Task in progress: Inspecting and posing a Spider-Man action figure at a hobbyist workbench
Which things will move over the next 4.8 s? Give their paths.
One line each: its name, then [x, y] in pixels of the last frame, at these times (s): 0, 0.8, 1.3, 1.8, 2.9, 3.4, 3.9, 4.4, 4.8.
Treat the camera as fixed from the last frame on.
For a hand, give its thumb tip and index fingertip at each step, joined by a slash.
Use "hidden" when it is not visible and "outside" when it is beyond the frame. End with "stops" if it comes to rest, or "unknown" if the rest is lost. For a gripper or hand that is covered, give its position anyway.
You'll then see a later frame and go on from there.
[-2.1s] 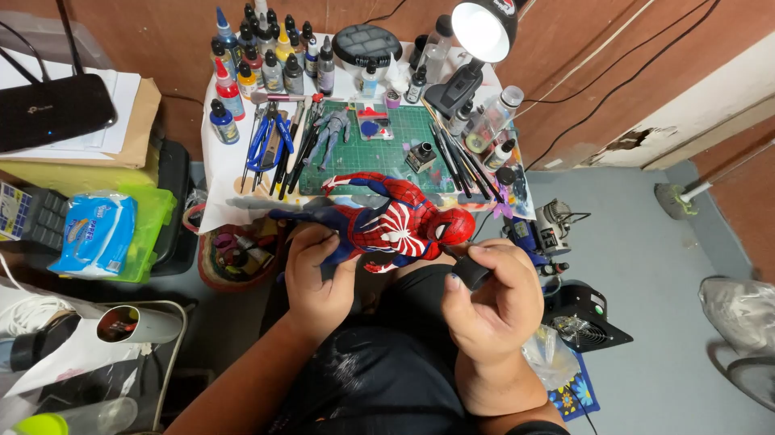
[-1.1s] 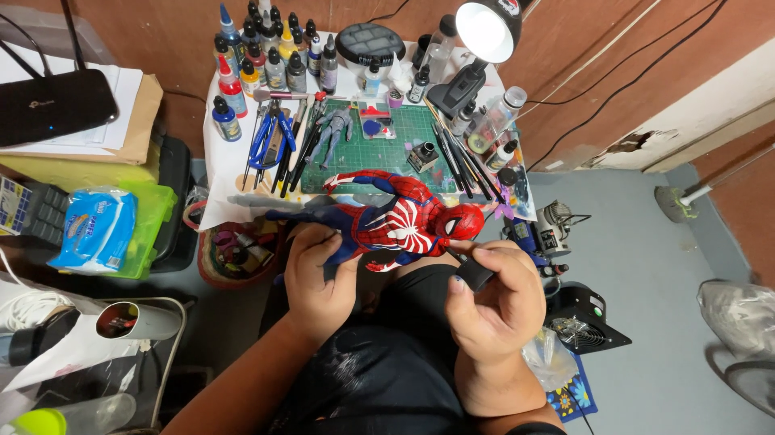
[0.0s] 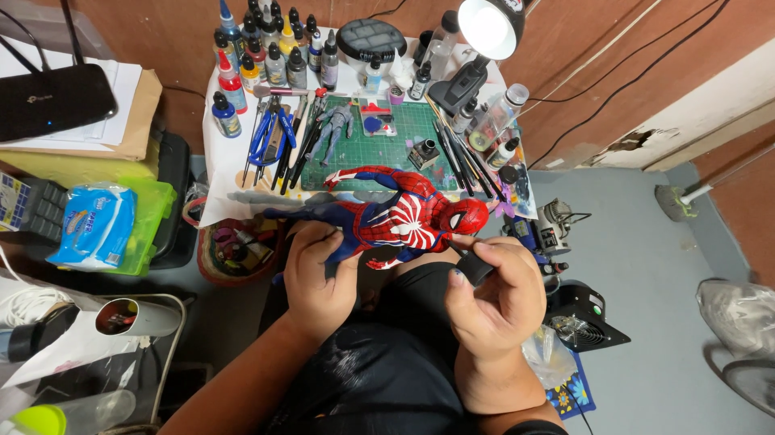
black bottle cap with applicator brush: [475, 267] [474, 269] [473, 270] [474, 271] [479, 271] [482, 270] [502, 283] [484, 296] [475, 300]
left hand: [355, 238]/[338, 233] [354, 239]/[338, 234] [355, 240]/[338, 233] [354, 240]/[339, 234] [356, 240]/[339, 234] [358, 241]/[340, 232] [365, 255]/[343, 240] stops
right hand: [452, 268]/[479, 247] [451, 269]/[477, 251] [451, 270]/[477, 252] [451, 270]/[478, 250] [455, 270]/[482, 252] [461, 270]/[487, 252] [490, 290]/[502, 265] [471, 303]/[481, 275] [460, 306]/[473, 279]

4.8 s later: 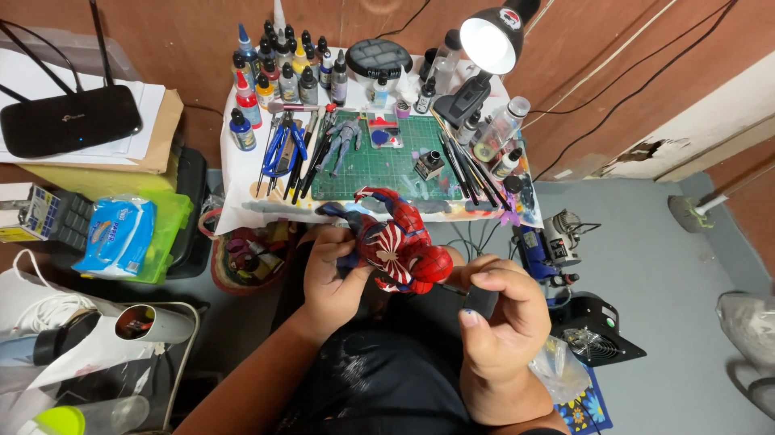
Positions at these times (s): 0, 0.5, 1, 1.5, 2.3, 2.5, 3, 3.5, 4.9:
black bottle cap with applicator brush: [481, 301] [475, 302] [474, 300] [477, 299] [480, 298] [470, 299] [454, 305] [456, 308] [440, 301]
left hand: [372, 259]/[352, 249] [370, 259]/[349, 247] [368, 258]/[349, 249] [368, 259]/[350, 249] [373, 260]/[353, 247] [381, 262]/[359, 247] [396, 268]/[373, 250] [397, 268]/[375, 245] [389, 260]/[371, 240]
right hand: [466, 307]/[479, 281] [460, 309]/[475, 281] [458, 308]/[473, 280] [462, 306]/[476, 279] [467, 304]/[479, 278] [459, 303]/[468, 278] [441, 309]/[454, 282] [441, 311]/[459, 288] [423, 306]/[443, 281]

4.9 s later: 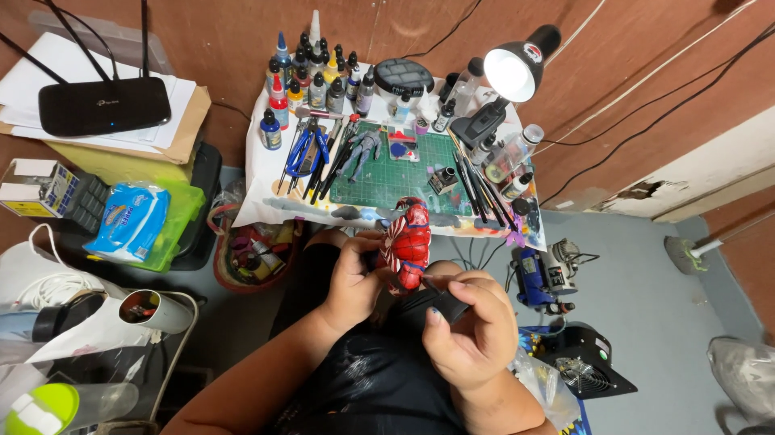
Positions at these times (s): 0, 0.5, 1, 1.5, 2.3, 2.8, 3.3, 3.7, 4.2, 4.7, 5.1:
Spider-Man action figure: [403, 247] [403, 247] [403, 247] [404, 248] [404, 247] [404, 246] [404, 245] [404, 245] [400, 235] [392, 229] [388, 209]
black bottle cap with applicator brush: [449, 306] [449, 306] [452, 305] [452, 304] [450, 305] [449, 307] [447, 309] [447, 311] [468, 298] [481, 281] [492, 263]
left hand: [397, 268]/[381, 247] [396, 268]/[381, 248] [395, 268]/[380, 248] [394, 267]/[380, 250] [394, 268]/[380, 247] [394, 267]/[379, 247] [393, 266]/[379, 247] [393, 267]/[379, 246] [388, 260]/[373, 242] [377, 254]/[359, 240] [376, 247]/[357, 228]
right hand: [433, 309]/[454, 286] [431, 309]/[452, 287] [436, 307]/[456, 287] [435, 306]/[458, 285] [433, 309]/[453, 287] [431, 310]/[452, 288] [431, 311]/[451, 290] [429, 314]/[448, 293] [454, 303]/[469, 282] [464, 283]/[486, 267] [480, 263]/[499, 252]

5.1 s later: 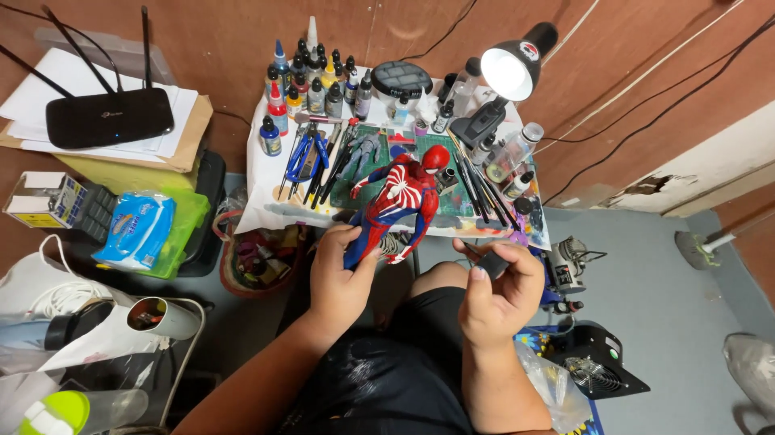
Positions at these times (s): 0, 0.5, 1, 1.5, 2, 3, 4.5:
Spider-Man action figure: [387, 211] [390, 210] [400, 215] [356, 195] [330, 200] [376, 184] [446, 207]
black bottle cap with applicator brush: [490, 263] [478, 256] [476, 251] [495, 246] [468, 169] [459, 170] [459, 170]
left hand: [377, 249]/[356, 231] [378, 256]/[361, 236] [386, 266]/[370, 245] [357, 243]/[336, 223] [322, 229]/[320, 225] [362, 218]/[371, 205] [417, 246]/[419, 257]
right hand: [479, 264]/[498, 252] [467, 257]/[487, 246] [464, 251]/[487, 238] [485, 246]/[502, 234] [461, 174]/[468, 157] [444, 214]/[436, 200] [404, 245]/[413, 234]

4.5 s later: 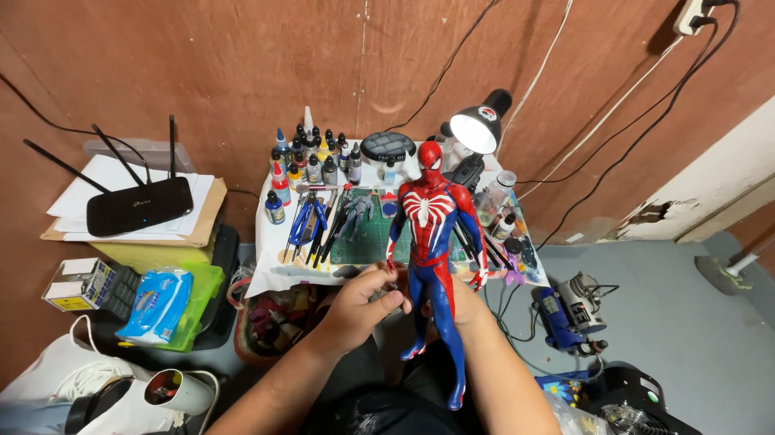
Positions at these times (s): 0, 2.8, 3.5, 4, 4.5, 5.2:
Spider-Man action figure: [430, 254] [114, 131] [153, 120] [240, 114] [308, 141] [318, 132]
left hand: [404, 291]/[409, 302] [135, 173]/[127, 155] [163, 158]/[158, 140] [238, 160]/[232, 138] [301, 186]/[302, 165] [316, 181]/[314, 164]

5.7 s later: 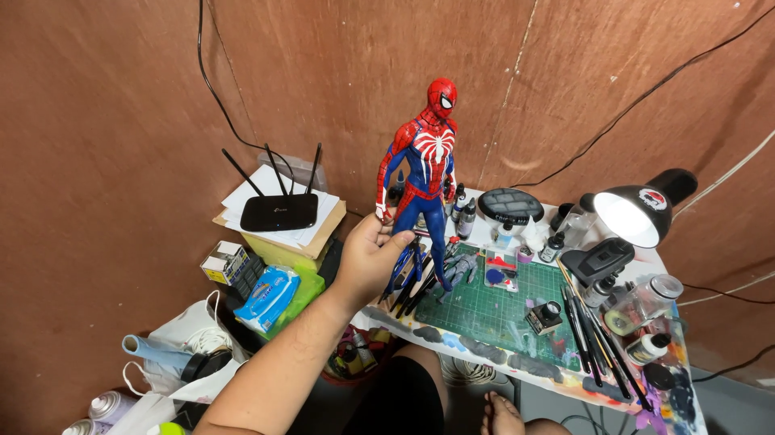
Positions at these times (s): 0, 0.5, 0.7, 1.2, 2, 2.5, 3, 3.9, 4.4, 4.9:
Spider-Man action figure: [424, 186] [419, 193] [413, 199] [416, 201] [436, 172] [437, 175] [444, 178] [445, 180] [454, 188] [459, 195]
left hand: [410, 235]/[411, 216] [405, 234]/[415, 223] [401, 241]/[421, 223] [405, 244]/[419, 230] [426, 235]/[404, 224] [427, 236]/[402, 224] [430, 235]/[407, 225] [430, 239]/[409, 225] [439, 243]/[430, 225] [437, 238]/[442, 223]

